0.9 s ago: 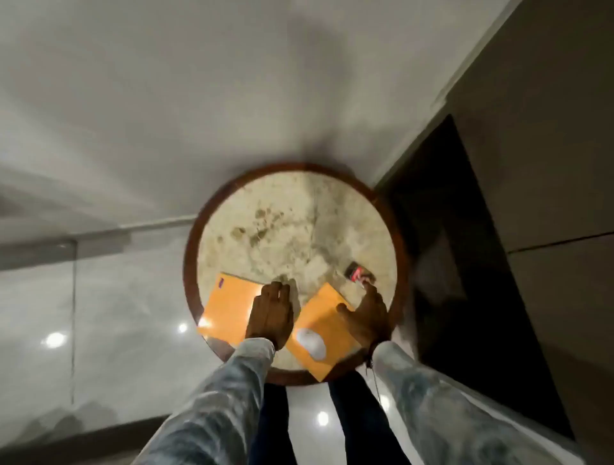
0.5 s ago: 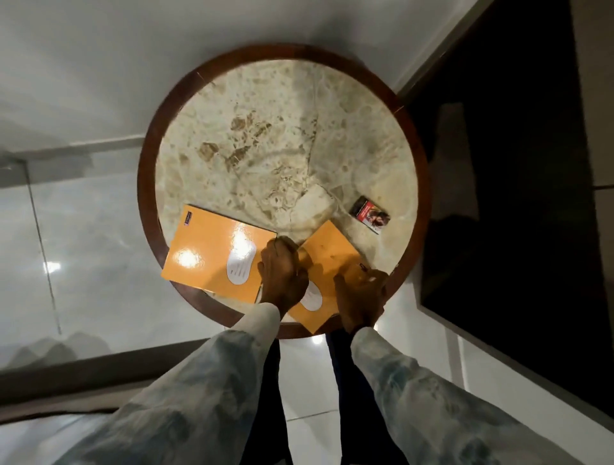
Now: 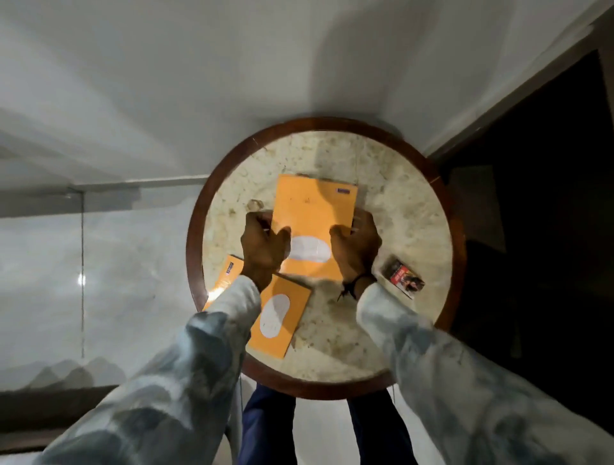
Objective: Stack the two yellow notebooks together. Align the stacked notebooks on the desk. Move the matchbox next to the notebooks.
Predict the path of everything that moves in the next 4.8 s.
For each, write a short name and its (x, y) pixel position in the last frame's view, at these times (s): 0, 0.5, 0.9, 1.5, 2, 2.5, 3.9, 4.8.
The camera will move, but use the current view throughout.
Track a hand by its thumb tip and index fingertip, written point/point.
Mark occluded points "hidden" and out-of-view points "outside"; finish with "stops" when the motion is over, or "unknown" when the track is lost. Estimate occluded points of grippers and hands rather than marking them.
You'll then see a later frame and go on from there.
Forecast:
yellow notebook with white label: (313, 226) (299, 209) (299, 209) (299, 209) (301, 200) (303, 190) hidden hidden
yellow notebook with white label: (259, 307) (250, 308) (244, 310) (287, 237) (301, 212) (304, 200) (298, 218) (298, 218)
red and black matchbox: (404, 278) (404, 278) (404, 278) (404, 278) (404, 278) (404, 278) (395, 269) (375, 210)
left hand: (288, 230)/(275, 224) (253, 271)/(242, 265) (248, 318)/(239, 339) (265, 236)/(261, 236) (296, 216)/(275, 213) (284, 210)/(271, 184) (324, 244)/(306, 215) (325, 245)/(306, 215)
right hand: (336, 233)/(342, 216) (299, 272)/(301, 257) (280, 318)/(287, 282) (314, 247)/(331, 240) (323, 214)/(334, 217) (318, 203)/(341, 185) (405, 287)/(401, 254) (366, 225)/(381, 214)

